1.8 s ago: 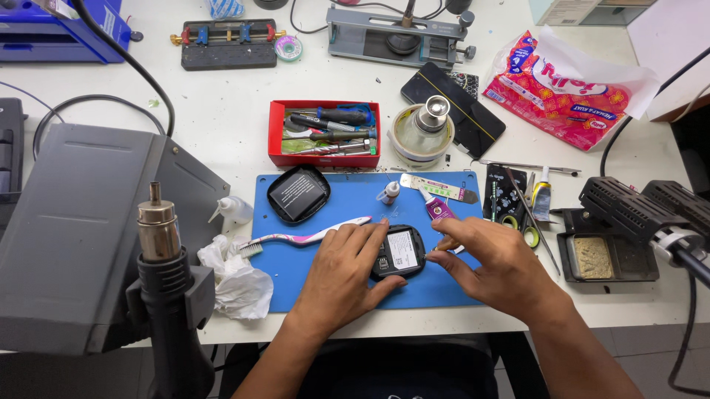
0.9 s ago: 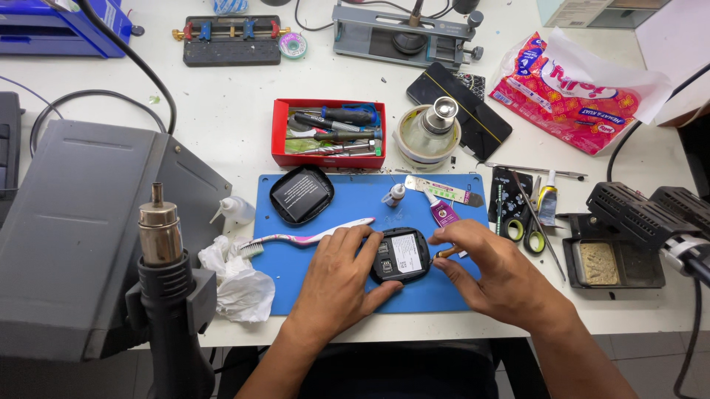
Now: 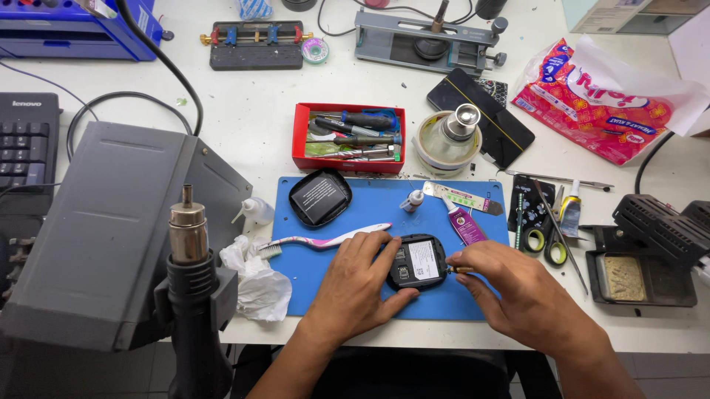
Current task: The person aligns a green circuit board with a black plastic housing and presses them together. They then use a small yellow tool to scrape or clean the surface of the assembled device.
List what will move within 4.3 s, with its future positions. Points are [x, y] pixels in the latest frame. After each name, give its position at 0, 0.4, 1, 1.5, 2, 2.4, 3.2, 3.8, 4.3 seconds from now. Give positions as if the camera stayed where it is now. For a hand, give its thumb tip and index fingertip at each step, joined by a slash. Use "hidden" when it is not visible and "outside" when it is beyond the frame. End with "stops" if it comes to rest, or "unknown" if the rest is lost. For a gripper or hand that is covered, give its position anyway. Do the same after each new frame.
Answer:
small yellow precision screwdriver: [463, 269] [468, 264] [467, 262] [466, 263] [468, 258] [493, 226] [469, 234] [488, 234] [488, 236]
left hand: [415, 291]/[400, 241] [416, 293]/[399, 242] [415, 291]/[398, 240] [415, 291]/[399, 241] [416, 291]/[399, 241] [423, 292]/[403, 237] [420, 256]/[421, 260] [406, 238]/[408, 256] [411, 244]/[412, 258]
right hand: [459, 280]/[459, 256] [454, 275]/[463, 251] [451, 277]/[463, 247] [449, 275]/[462, 248] [450, 271]/[465, 240] [462, 246]/[498, 192] [439, 252]/[483, 194] [454, 247]/[517, 195] [455, 248]/[524, 197]

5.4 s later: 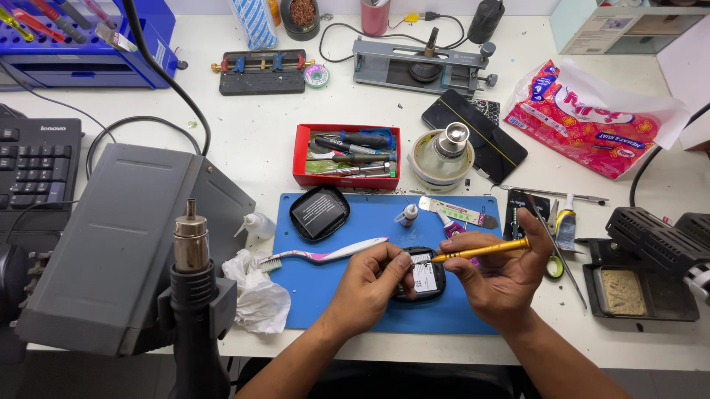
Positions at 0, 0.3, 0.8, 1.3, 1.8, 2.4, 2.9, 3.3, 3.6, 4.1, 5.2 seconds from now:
small yellow precision screwdriver: [479, 252] [478, 252] [483, 242] [461, 270] [450, 281] [436, 289] [436, 291] [438, 288] [437, 296] [437, 297] [438, 303]
left hand: [408, 257]/[410, 271] [410, 258]/[410, 271] [415, 268]/[404, 263] [407, 300]/[412, 253] [409, 301]/[410, 252] [411, 303]/[404, 245] [401, 303]/[394, 240] [404, 305]/[391, 234] [404, 307]/[393, 234] stops
right hand: [446, 262]/[517, 215] [444, 262]/[514, 217] [456, 253]/[515, 195] [434, 286]/[455, 235] [429, 292]/[440, 256] [429, 299]/[420, 273] [424, 302]/[425, 278] [428, 305]/[428, 271] [426, 308]/[431, 285] [418, 316]/[424, 280] [424, 313]/[432, 292]

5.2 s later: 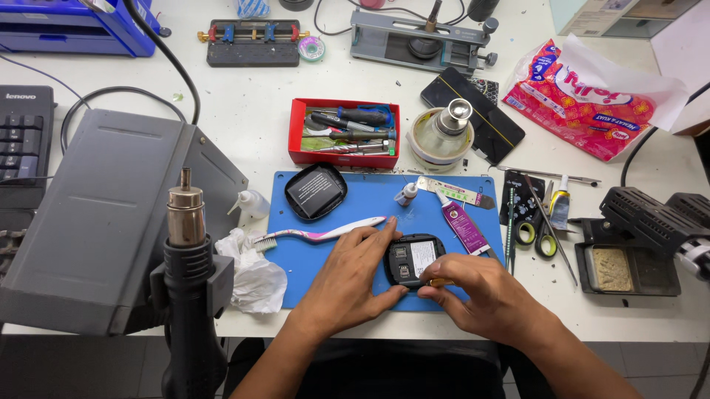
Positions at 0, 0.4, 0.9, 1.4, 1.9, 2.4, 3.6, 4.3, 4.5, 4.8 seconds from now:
small yellow precision screwdriver: [438, 282] [436, 282] [462, 210] [468, 211] [463, 213] [477, 210] [477, 221] [437, 252] [431, 255] [428, 260]
left hand: [402, 290]/[394, 218] [403, 291]/[394, 219] [407, 288]/[400, 231] [416, 237]/[423, 234] [410, 237]/[414, 238] [399, 238]/[395, 242] [409, 232]/[412, 247] [392, 238]/[394, 233] stops
right hand: [423, 293]/[432, 271] [419, 293]/[429, 274] [443, 225]/[467, 170] [453, 225]/[492, 162] [446, 225]/[490, 169] [460, 219]/[508, 165] [455, 232]/[509, 181] [413, 267]/[444, 213] [413, 269]/[435, 215] [412, 275]/[430, 221]

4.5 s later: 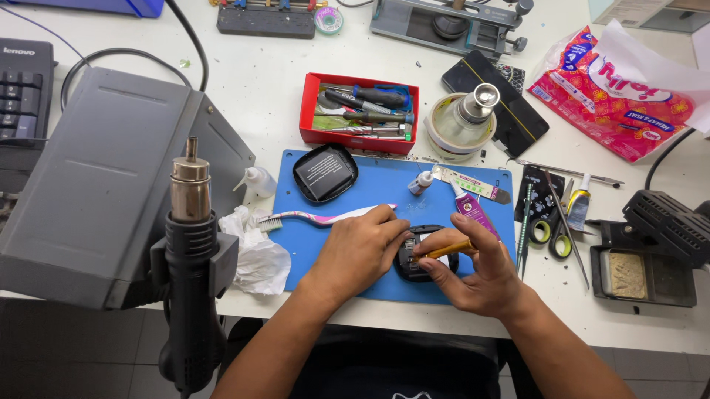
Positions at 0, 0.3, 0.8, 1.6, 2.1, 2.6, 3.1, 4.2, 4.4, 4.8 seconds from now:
small yellow precision screwdriver: [446, 250] [443, 255] [426, 259] [418, 264] [414, 261] [414, 267] [414, 267] [410, 270] [409, 271] [436, 249]
left hand: [406, 231]/[407, 227] [404, 232]/[407, 227] [401, 289]/[406, 229] [409, 287]/[406, 236] [415, 281]/[407, 236] [407, 281]/[405, 245] [410, 280]/[410, 238] [408, 277]/[410, 234] [409, 277]/[410, 234] [413, 287]/[409, 238]
right hand: [425, 263]/[455, 209] [423, 269]/[449, 215] [416, 271]/[414, 241] [407, 273]/[405, 254] [401, 273]/[406, 251] [401, 279]/[398, 254] [404, 275]/[403, 261] [398, 277]/[403, 267] [399, 275]/[402, 263] [413, 266]/[433, 227]

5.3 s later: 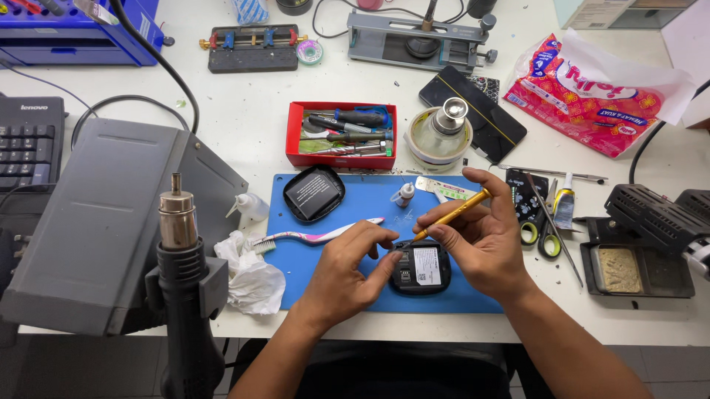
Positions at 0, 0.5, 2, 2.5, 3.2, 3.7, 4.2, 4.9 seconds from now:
small yellow precision screwdriver: [449, 216] [460, 210] [468, 218] [470, 216] [475, 220] [475, 220] [471, 226] [439, 228]
left hand: [397, 255]/[396, 241] [413, 235]/[420, 235] [390, 226]/[397, 236] [395, 227]/[401, 242] [395, 229]/[399, 245] [395, 229]/[399, 246] [397, 232]/[397, 245] [408, 296]/[399, 233]
right hand: [432, 231]/[460, 175] [435, 221]/[477, 172] [443, 226]/[488, 189] [445, 225]/[493, 189] [445, 230]/[497, 194] [446, 231]/[497, 195] [441, 237]/[496, 201] [414, 248]/[440, 195]

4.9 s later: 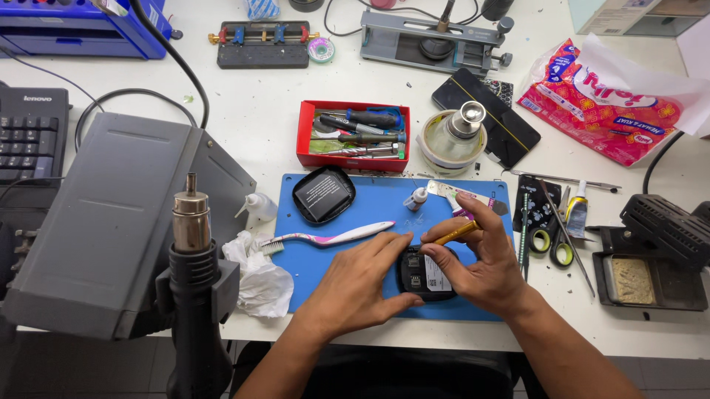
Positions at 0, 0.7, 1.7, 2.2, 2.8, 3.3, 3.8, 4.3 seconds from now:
small yellow precision screwdriver: [454, 234] [417, 243] [420, 243] [417, 243] [420, 242] [418, 239] [420, 242] [449, 226]
left hand: [419, 302]/[411, 237] [418, 301]/[405, 214] [415, 301]/[398, 212] [416, 300]/[395, 209] [416, 300]/[392, 208] [417, 299]/[389, 208] [416, 299]/[392, 211] [416, 298]/[398, 214]
right hand: [427, 253]/[457, 201] [407, 256]/[397, 216] [412, 255]/[402, 224] [397, 256]/[404, 224] [404, 253]/[406, 231] [399, 254]/[405, 223] [408, 258]/[405, 227] [433, 242]/[442, 196]

